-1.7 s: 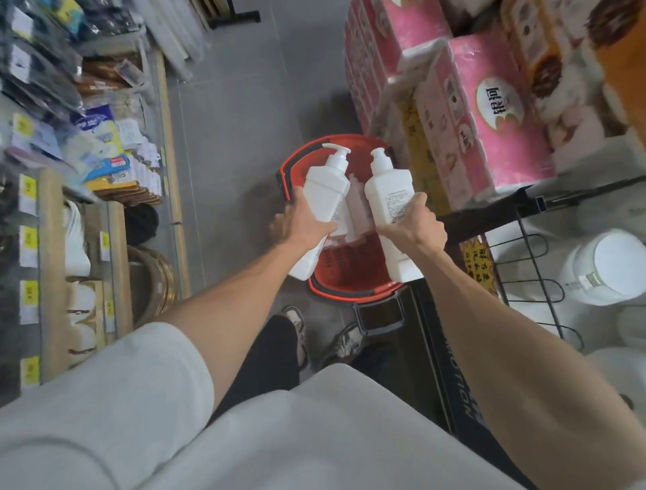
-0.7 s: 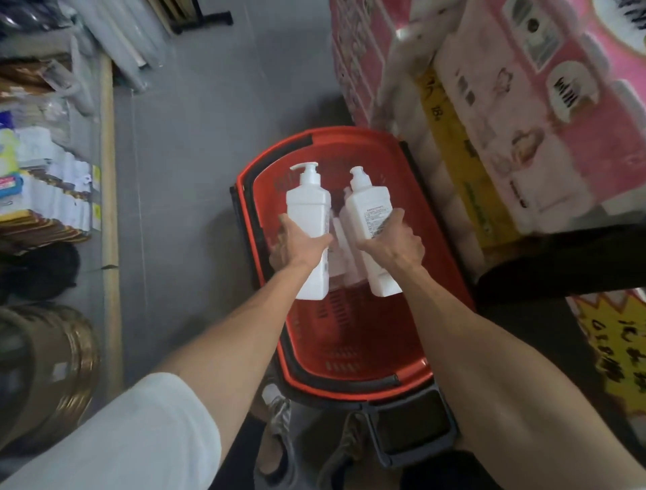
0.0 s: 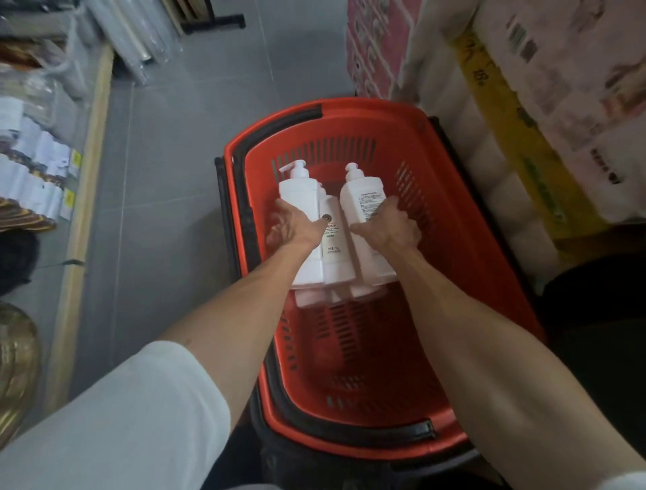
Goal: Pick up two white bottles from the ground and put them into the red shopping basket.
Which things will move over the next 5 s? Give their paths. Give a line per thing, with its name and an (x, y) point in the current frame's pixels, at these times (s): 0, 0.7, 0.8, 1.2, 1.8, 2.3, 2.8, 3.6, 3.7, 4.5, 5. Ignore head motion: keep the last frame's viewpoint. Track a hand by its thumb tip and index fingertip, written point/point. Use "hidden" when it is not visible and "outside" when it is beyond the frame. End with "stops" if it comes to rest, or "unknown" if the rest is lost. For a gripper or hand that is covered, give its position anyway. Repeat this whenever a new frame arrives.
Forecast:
white pump bottle: (302, 228) (289, 247) (288, 246) (291, 245) (295, 236) (300, 229) (358, 97) (358, 97) (358, 97) hidden hidden
white pump bottle: (368, 227) (358, 232) (359, 233) (359, 234) (360, 234) (363, 234) (398, 216) (398, 216) (398, 216) hidden hidden
left hand: (327, 219)/(279, 205) (317, 221)/(276, 192) (316, 222)/(275, 193) (316, 224)/(274, 194) (319, 227)/(276, 195) (318, 227)/(276, 194) (333, 216)/(333, 184) unknown
right hand: (352, 226)/(387, 209) (342, 230)/(381, 205) (343, 230)/(381, 206) (344, 231)/(381, 206) (349, 231)/(380, 217) (349, 230)/(377, 220) (386, 226)/(393, 194) unknown

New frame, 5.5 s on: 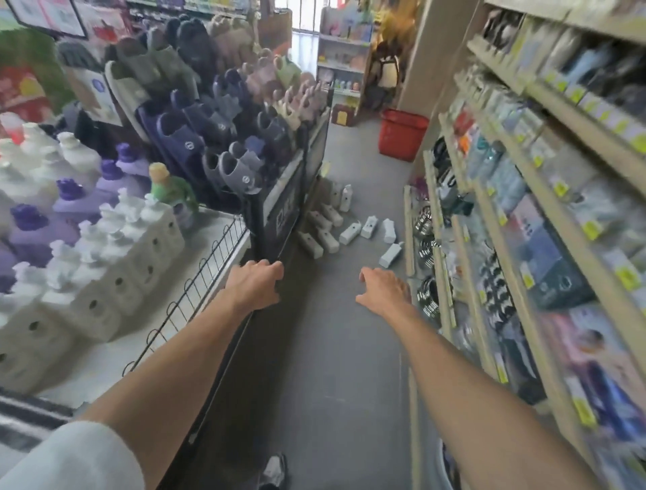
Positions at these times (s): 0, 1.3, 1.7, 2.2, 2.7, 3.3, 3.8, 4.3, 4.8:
left hand: (279, 294)/(280, 274) (347, 175)/(348, 164) (337, 157)/(338, 148) (342, 145)/(343, 137) (342, 136)/(343, 128) (334, 137)/(333, 130) (329, 190)/(328, 184) (319, 223)/(319, 219) (318, 238)/(304, 233)
right hand: (356, 295)/(362, 278) (396, 183)/(399, 175) (380, 163)/(385, 157) (379, 147)/(382, 143) (372, 139)/(373, 137) (361, 137)/(362, 134) (341, 186)/(342, 182) (332, 223)/(331, 218) (325, 236)/(326, 230)

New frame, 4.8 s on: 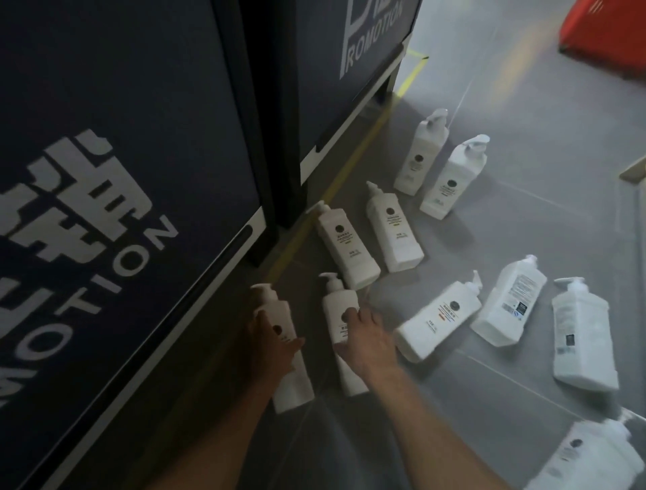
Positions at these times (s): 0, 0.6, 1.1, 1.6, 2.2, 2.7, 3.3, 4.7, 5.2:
white pump bottle with round logo: (283, 352) (281, 351) (291, 327) hidden hidden hidden hidden hidden hidden
white pump bottle with round logo: (346, 337) (344, 337) (359, 323) hidden hidden hidden hidden hidden hidden
left hand: (306, 341)/(264, 308) (302, 341)/(262, 331) (321, 326)/(273, 295) unknown
right hand: (336, 346)/(346, 314) (327, 341)/(357, 316) (339, 331)/(378, 307) unknown

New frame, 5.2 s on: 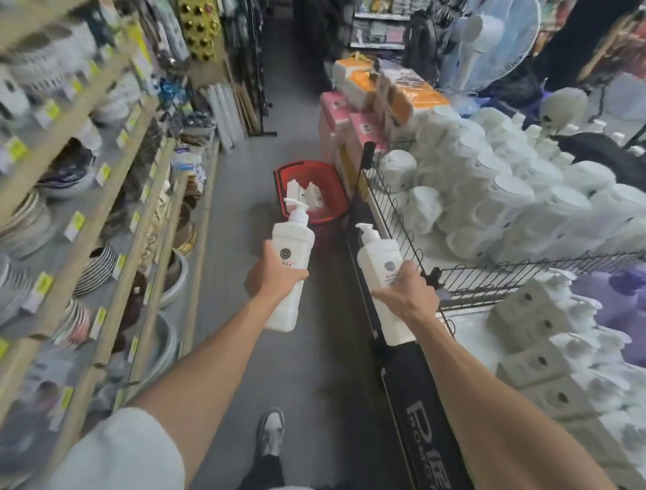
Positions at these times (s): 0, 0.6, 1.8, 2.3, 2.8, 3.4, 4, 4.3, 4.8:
white pump bottle with round logo: (289, 269) (244, 204) (260, 125) (280, 125) (299, 130) (302, 121) (311, 117) (310, 119) (311, 144)
white pump bottle with round logo: (387, 286) (324, 210) (311, 132) (316, 132) (329, 140) (317, 137) (319, 133) (315, 135) (312, 160)
left hand: (305, 273)/(277, 256) (258, 207)/(235, 194) (269, 126)/(255, 119) (286, 127)/(276, 119) (307, 131)/(298, 124) (305, 123)/(307, 117) (313, 120)/(316, 113) (311, 121)/(317, 117) (311, 146)/(318, 141)
right hand: (374, 293)/(400, 277) (314, 215)/(336, 202) (302, 133)/(321, 127) (307, 133)/(325, 129) (320, 140)/(336, 138) (310, 135)/(325, 139) (314, 130)/(326, 136) (311, 131)/(321, 139) (309, 157)/(317, 164)

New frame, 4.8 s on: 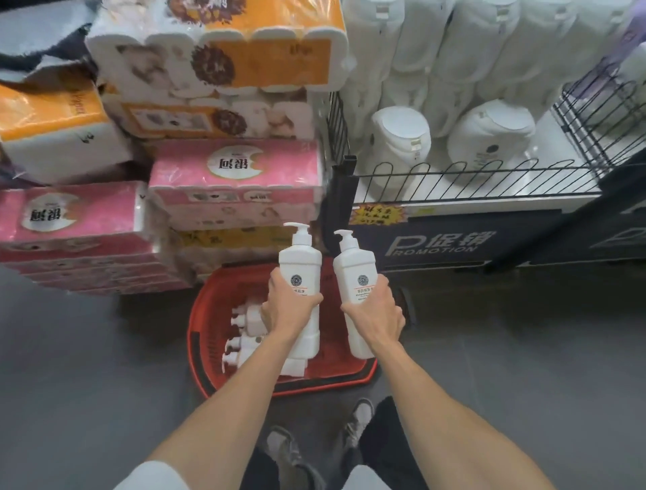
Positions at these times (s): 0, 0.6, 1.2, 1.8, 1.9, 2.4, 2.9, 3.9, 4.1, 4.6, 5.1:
white pump bottle with round logo: (300, 295) (313, 307) (318, 310) (320, 313) (320, 314) (317, 311) stops
white pump bottle with round logo: (358, 297) (344, 303) (344, 312) (344, 316) (344, 317) (339, 315) (336, 306) (333, 316) (333, 318) (339, 321) (339, 321)
left hand: (322, 295)/(288, 275) (329, 308)/(303, 294) (332, 312)/(306, 302) (333, 311)/(308, 303) (332, 310)/(306, 300) (318, 301)/(312, 298) (317, 303)/(312, 296) (317, 304)/(314, 298) (313, 303)/(310, 297) (326, 283)/(323, 266) (463, 256)/(469, 221)
right hand: (345, 304)/(375, 286) (334, 309)/(356, 293) (331, 315)/(353, 304) (330, 318)/(353, 308) (330, 320)/(352, 311) (330, 322)/(348, 309) (330, 313)/(343, 303) (330, 306)/(334, 302) (339, 307)/(337, 296) (363, 293)/(360, 281) (506, 280)/(508, 258)

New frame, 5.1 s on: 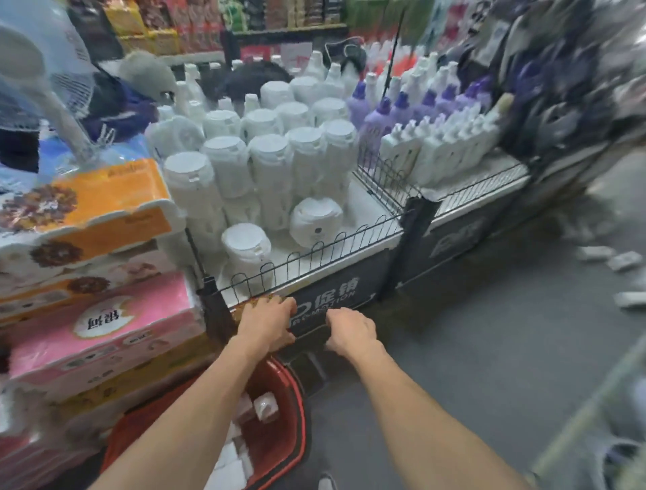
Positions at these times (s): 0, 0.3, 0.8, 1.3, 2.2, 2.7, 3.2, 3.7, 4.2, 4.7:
left hand: (295, 335)/(294, 307) (386, 321)/(388, 292) (528, 298)/(534, 272) (597, 244)/(605, 236) outside outside outside outside outside outside
right hand: (330, 339)/(330, 320) (440, 334)/(435, 315) (614, 350)/(621, 334) outside outside outside outside outside outside outside

